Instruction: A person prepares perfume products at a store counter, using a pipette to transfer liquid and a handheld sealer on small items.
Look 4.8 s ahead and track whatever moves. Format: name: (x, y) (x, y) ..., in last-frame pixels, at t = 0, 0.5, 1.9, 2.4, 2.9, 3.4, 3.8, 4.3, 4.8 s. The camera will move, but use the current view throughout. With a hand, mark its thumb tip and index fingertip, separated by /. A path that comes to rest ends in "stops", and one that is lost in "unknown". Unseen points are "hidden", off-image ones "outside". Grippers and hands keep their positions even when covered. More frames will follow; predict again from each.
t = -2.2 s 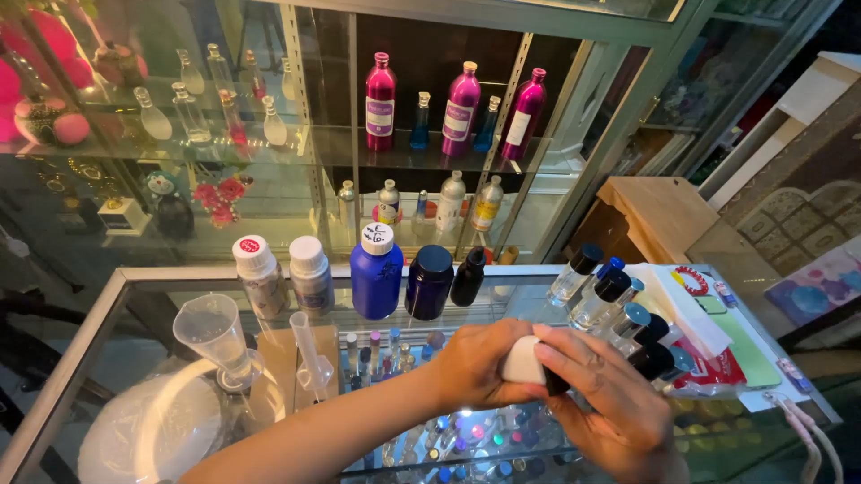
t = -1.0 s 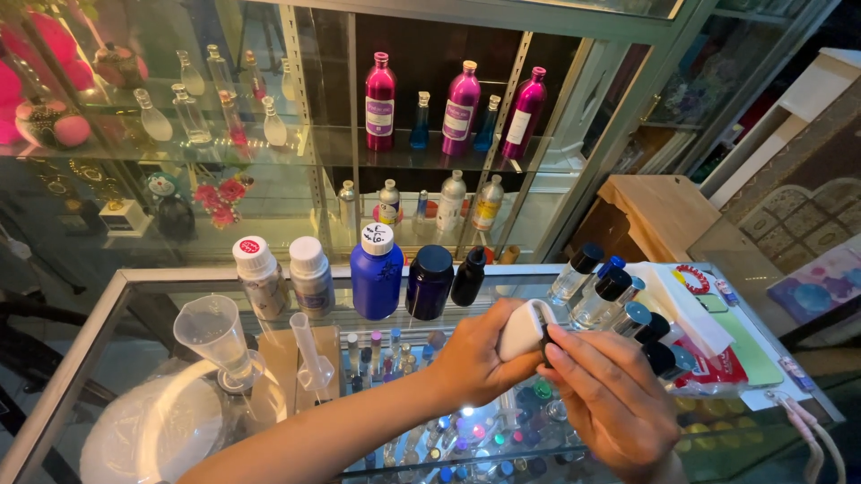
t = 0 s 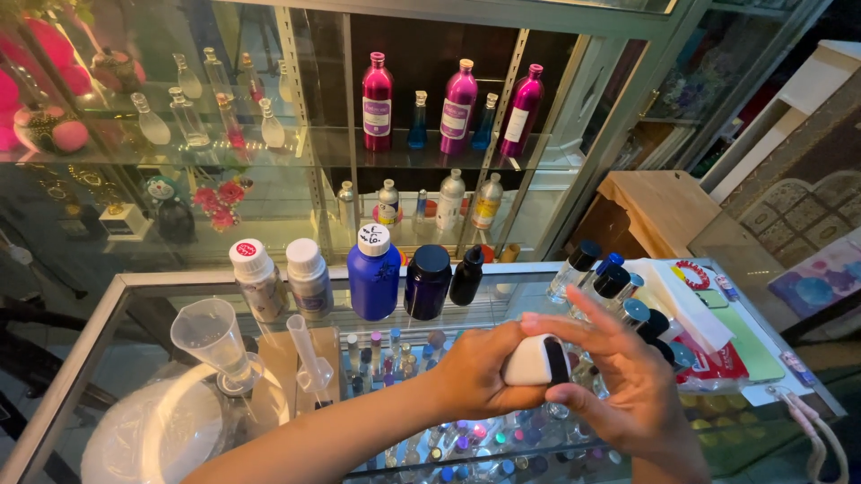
white handheld electric mixer: (535, 362) (536, 359) (554, 263) (554, 264) (590, 256) (582, 259) (559, 267) (538, 279) (520, 282)
clear plastic measuring cup: (215, 344) (215, 344) (215, 344) (150, 422) (435, 350) (457, 338) (468, 334) (460, 327) (451, 329)
left hand: (549, 394)/(547, 336) (551, 392)/(552, 334) (244, 340)/(156, 301) (203, 393)/(162, 377) (449, 380)/(444, 333) (473, 362)/(471, 322) (480, 359)/(479, 319) (472, 329)/(479, 314) (469, 331)/(480, 312)
right hand: (554, 392)/(568, 298) (551, 380)/(590, 315) (534, 277)/(566, 226) (533, 280)/(569, 222) (577, 261)/(634, 226) (557, 272)/(621, 226) (547, 270)/(588, 235) (532, 281)/(565, 248) (505, 289)/(546, 247)

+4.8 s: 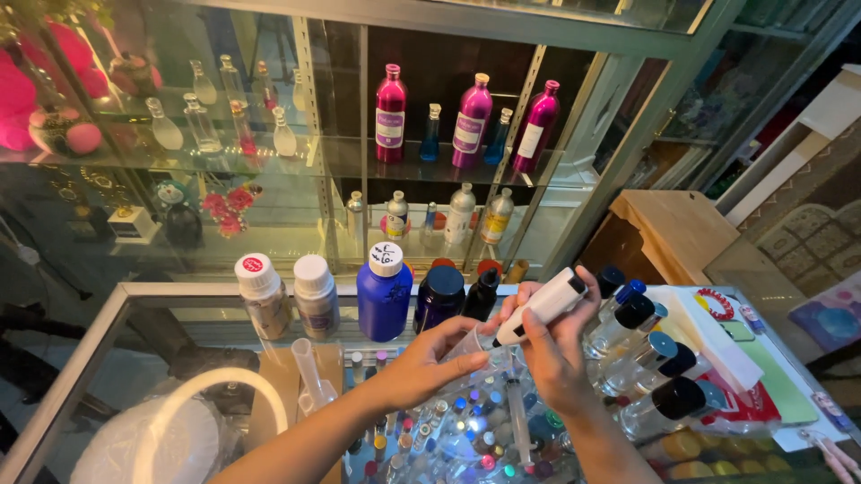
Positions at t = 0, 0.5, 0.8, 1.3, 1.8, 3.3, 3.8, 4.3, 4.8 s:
white handheld electric mixer: (541, 308) (540, 306) (534, 305) (537, 302) (535, 310) (530, 282) stops
left hand: (485, 357)/(496, 336) (485, 360)/(498, 338) (481, 351)/(492, 331) (489, 356)/(494, 334) (491, 363)/(496, 340) (474, 348)/(486, 329) (474, 349)/(488, 327) (468, 339)/(486, 326) (468, 342)/(485, 328)
right hand: (525, 314)/(569, 272) (515, 328)/(562, 267) (504, 324)/(551, 268) (526, 325)/(558, 263) (531, 327)/(555, 273) (520, 285)/(585, 220) (488, 336)/(555, 234) (482, 329)/(568, 231) (493, 331)/(565, 227)

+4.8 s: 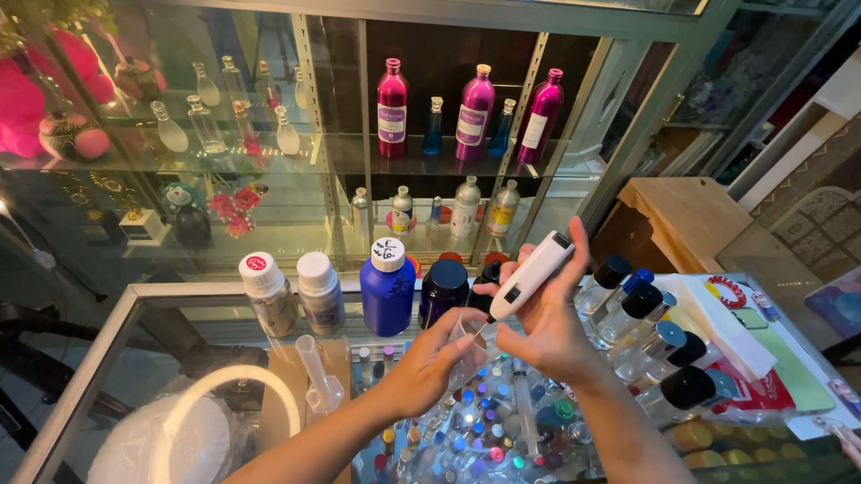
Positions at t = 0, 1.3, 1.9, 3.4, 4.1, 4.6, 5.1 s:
white handheld electric mixer: (531, 274) (559, 321) (529, 296) (536, 314) (549, 329) (544, 323) (550, 305)
clear plastic measuring cup: (470, 343) (491, 368) (482, 354) (486, 368) (487, 369) (486, 365) (482, 354)
left hand: (471, 336)/(488, 322) (510, 385)/(516, 339) (498, 365)/(505, 332) (503, 380)/(513, 344) (507, 383)/(516, 344) (502, 376)/(512, 338) (490, 357)/(508, 332)
right hand: (495, 325)/(567, 218) (583, 286)/(565, 325) (551, 289)/(533, 270) (574, 277)/(533, 290) (573, 292)/(558, 328) (584, 304)/(556, 279) (590, 293)/(579, 273)

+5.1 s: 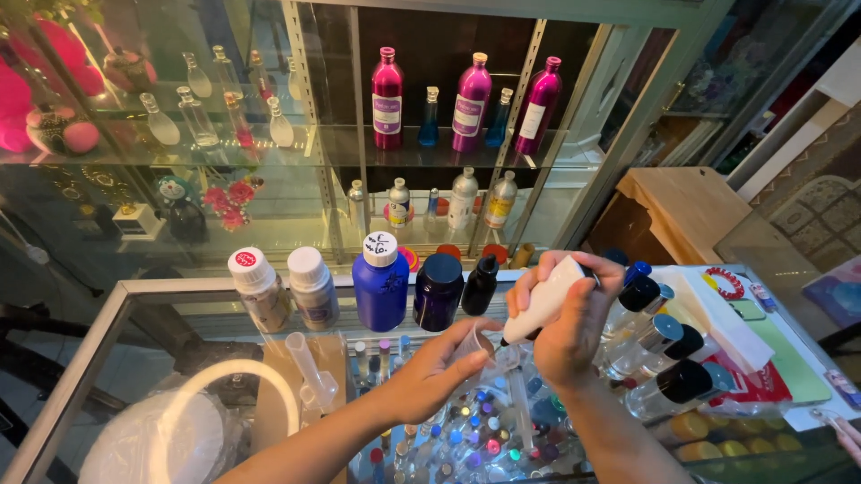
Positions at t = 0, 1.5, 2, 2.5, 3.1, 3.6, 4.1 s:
white handheld electric mixer: (545, 300) (531, 282) (538, 283) (507, 304) (507, 307) (520, 301) (537, 292)
left hand: (484, 352)/(503, 327) (472, 337)/(492, 320) (476, 343)/(493, 323) (475, 343)/(489, 344) (472, 341)/(492, 332) (473, 340)/(493, 327) (472, 342)/(494, 324)
right hand: (586, 288)/(575, 267) (537, 260)/(541, 239) (550, 262)/(556, 242) (507, 288)/(513, 267) (506, 287)/(509, 269) (522, 279)/(528, 263) (543, 260)/(546, 252)

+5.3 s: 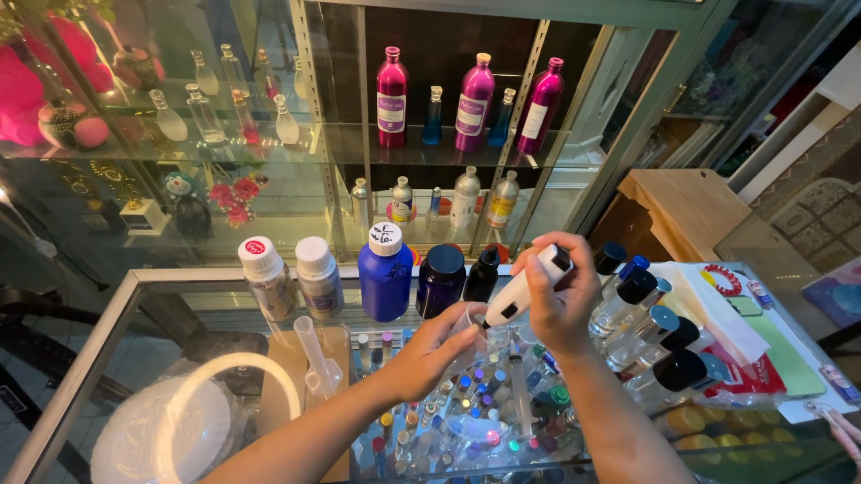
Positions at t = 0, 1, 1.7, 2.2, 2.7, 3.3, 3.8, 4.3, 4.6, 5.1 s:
white handheld electric mixer: (526, 286) (519, 290) (517, 293) (529, 294) (520, 299) (510, 300) (537, 289) (533, 290) (514, 300) (519, 298)
left hand: (475, 329)/(496, 315) (478, 334)/(496, 324) (472, 332)/(495, 327) (472, 329)/(495, 319) (473, 331)/(496, 323) (473, 333)/(492, 333) (471, 328)/(496, 319) stops
right hand: (531, 261)/(537, 251) (524, 268)/(531, 249) (522, 269)/(530, 250) (539, 268)/(538, 258) (526, 279)/(523, 269) (515, 281)/(513, 266) (546, 265)/(547, 254) (543, 266)/(545, 257) (521, 279)/(518, 269) (525, 277)/(523, 266)

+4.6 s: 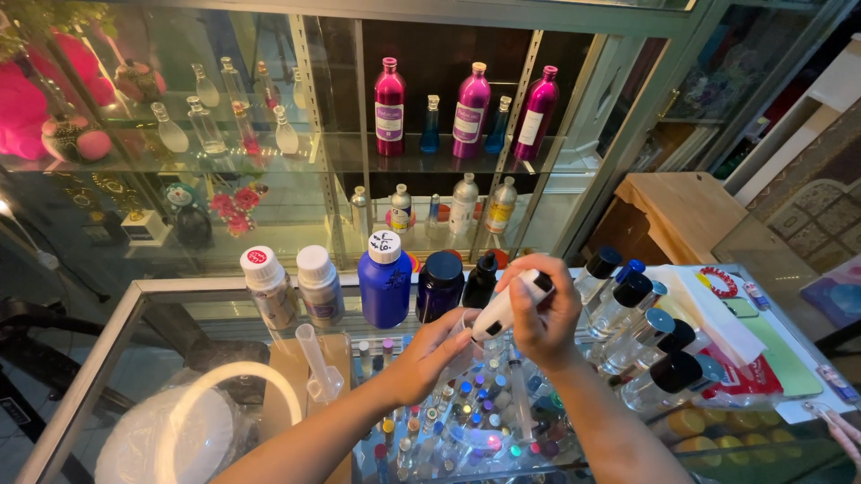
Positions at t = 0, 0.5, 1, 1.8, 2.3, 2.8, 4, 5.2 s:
white handheld electric mixer: (511, 305) (516, 303) (536, 294) (506, 309) (519, 301) (538, 298) (526, 299) (506, 310)
right hand: (517, 284)/(514, 275) (521, 283)/(519, 272) (546, 271)/(546, 259) (508, 288)/(506, 275) (525, 280)/(522, 269) (545, 275)/(545, 264) (532, 278)/(534, 271) (510, 291)/(506, 284)

